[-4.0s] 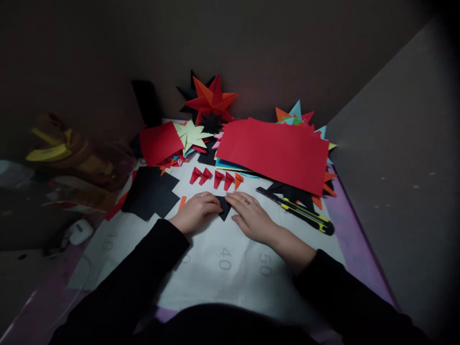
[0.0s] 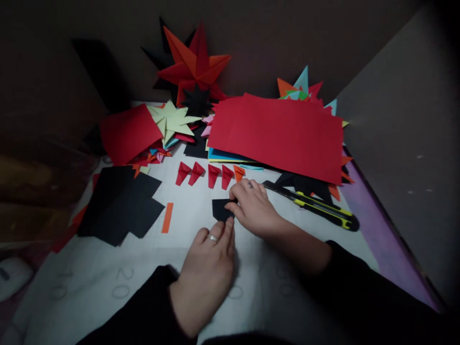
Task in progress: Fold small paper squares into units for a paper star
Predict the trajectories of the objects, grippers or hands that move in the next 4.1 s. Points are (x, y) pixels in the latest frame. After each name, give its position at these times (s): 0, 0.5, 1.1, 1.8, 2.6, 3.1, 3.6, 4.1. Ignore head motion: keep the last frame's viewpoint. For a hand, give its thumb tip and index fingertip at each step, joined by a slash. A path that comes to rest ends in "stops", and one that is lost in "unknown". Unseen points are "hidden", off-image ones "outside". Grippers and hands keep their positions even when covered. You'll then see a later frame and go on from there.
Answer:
left hand: (226, 245)/(235, 228) (253, 282)/(236, 230) (249, 275)/(235, 232) (206, 230)/(211, 207) (225, 232)/(229, 224) (220, 222)/(219, 227) (219, 214)/(217, 218) (219, 214)/(217, 218)
right hand: (229, 201)/(231, 200) (248, 216)/(228, 210) (249, 224)/(227, 213) (248, 228)/(229, 217) (248, 232)/(229, 233) (248, 235)/(221, 229) (252, 231)/(225, 230) (252, 231)/(223, 230)

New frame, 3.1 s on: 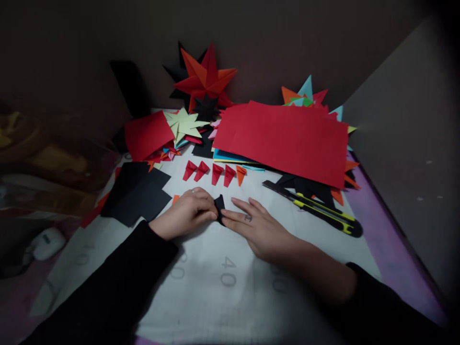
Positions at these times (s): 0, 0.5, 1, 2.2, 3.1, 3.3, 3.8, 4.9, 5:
right hand: (246, 230)/(220, 222) (250, 227)/(224, 224) (250, 227)/(222, 223) (247, 233)/(224, 231) (243, 235)/(224, 231) (242, 238)/(224, 234) (244, 231)/(223, 229) (249, 230)/(226, 229) (249, 228)/(224, 225)

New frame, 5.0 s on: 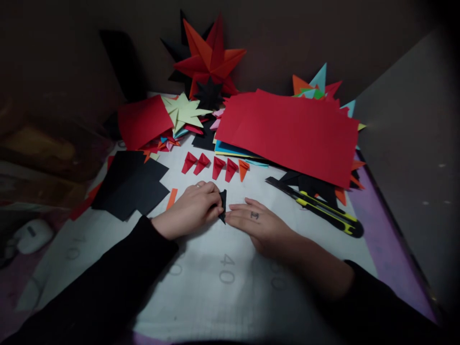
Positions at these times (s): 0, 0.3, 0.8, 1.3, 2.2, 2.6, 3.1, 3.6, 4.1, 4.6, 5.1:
small folded black paper: (223, 205) (223, 205) (223, 205) (224, 202) (224, 203) (224, 201) (225, 203) (222, 204) (218, 204) (220, 203) (232, 203)
left hand: (222, 208)/(219, 210) (221, 209)/(219, 211) (221, 207)/(219, 210) (223, 207)/(219, 210) (222, 207)/(220, 210) (222, 208)/(220, 209) (222, 207)/(219, 210) (215, 203)/(215, 202) (206, 191)/(208, 188) (214, 202)/(213, 200) (228, 206)/(222, 210)
right hand: (249, 225)/(224, 221) (244, 225)/(223, 222) (241, 228)/(225, 229) (244, 223)/(221, 224) (243, 228)/(222, 226) (242, 225)/(221, 224) (238, 225)/(222, 225) (238, 227)/(222, 226) (240, 228)/(222, 226) (241, 230)/(218, 228) (240, 211)/(242, 220)

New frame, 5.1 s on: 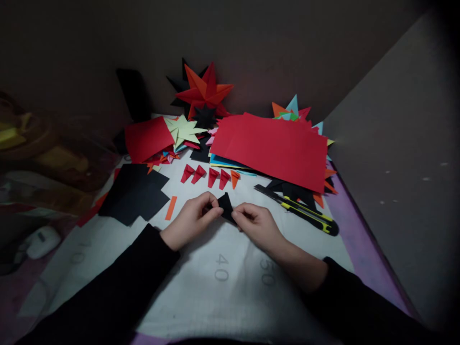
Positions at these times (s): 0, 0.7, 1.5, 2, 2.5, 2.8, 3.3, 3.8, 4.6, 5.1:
small folded black paper: (226, 207) (226, 209) (210, 191) (206, 183) (213, 184) (217, 182) (215, 186) (220, 193) (212, 199) (211, 201)
left hand: (222, 209)/(217, 213) (224, 206)/(216, 210) (215, 203)/(210, 195) (199, 196)/(192, 197) (196, 197)/(200, 194) (203, 203)/(209, 193) (199, 199)/(203, 199) (201, 197)/(201, 196) (201, 203)/(200, 205) (202, 200)/(198, 199)
right hand: (233, 214)/(234, 222) (227, 220)/(237, 229) (215, 203)/(224, 207) (204, 194)/(209, 202) (206, 196)/(208, 202) (209, 196)/(211, 201) (206, 199)/(210, 201) (209, 196)/(213, 196) (212, 202)/(209, 203) (213, 200)/(217, 204)

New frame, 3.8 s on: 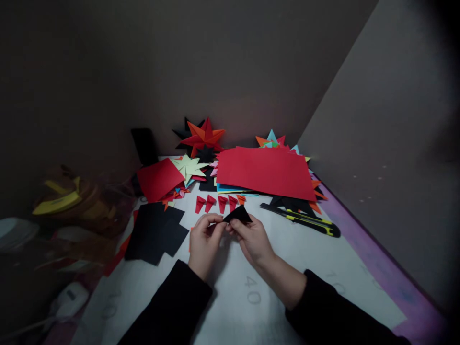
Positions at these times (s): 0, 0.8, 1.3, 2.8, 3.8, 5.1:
small folded black paper: (238, 216) (234, 222) (233, 223) (231, 216) (219, 224) (221, 212)
left hand: (223, 222)/(223, 222) (225, 227)/(226, 229) (225, 224)/(221, 225) (234, 229)/(229, 235) (233, 231)/(230, 230) (229, 222)/(223, 230)
right hand: (231, 220)/(232, 220) (234, 224)/(233, 226) (235, 222)/(239, 225) (230, 222)/(240, 229) (226, 236)/(226, 224) (234, 222)/(232, 217)

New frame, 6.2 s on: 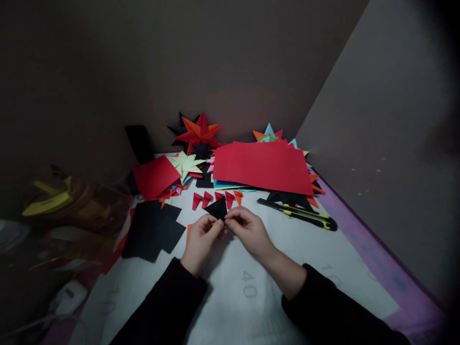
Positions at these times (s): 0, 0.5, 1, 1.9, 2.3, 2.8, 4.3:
small folded black paper: (218, 208) (219, 209) (213, 213) (218, 219) (220, 225) (224, 228) (226, 212)
left hand: (225, 221)/(223, 227) (228, 222)/(223, 229) (218, 216)/(215, 226) (225, 221)/(222, 227) (230, 229)/(223, 219) (232, 232)/(226, 231) (222, 224)/(219, 225)
right hand: (227, 220)/(226, 219) (228, 217)/(235, 212) (222, 225)/(228, 233) (226, 222)/(232, 230) (227, 219)/(229, 224) (228, 219)/(233, 213) (232, 218)/(231, 218)

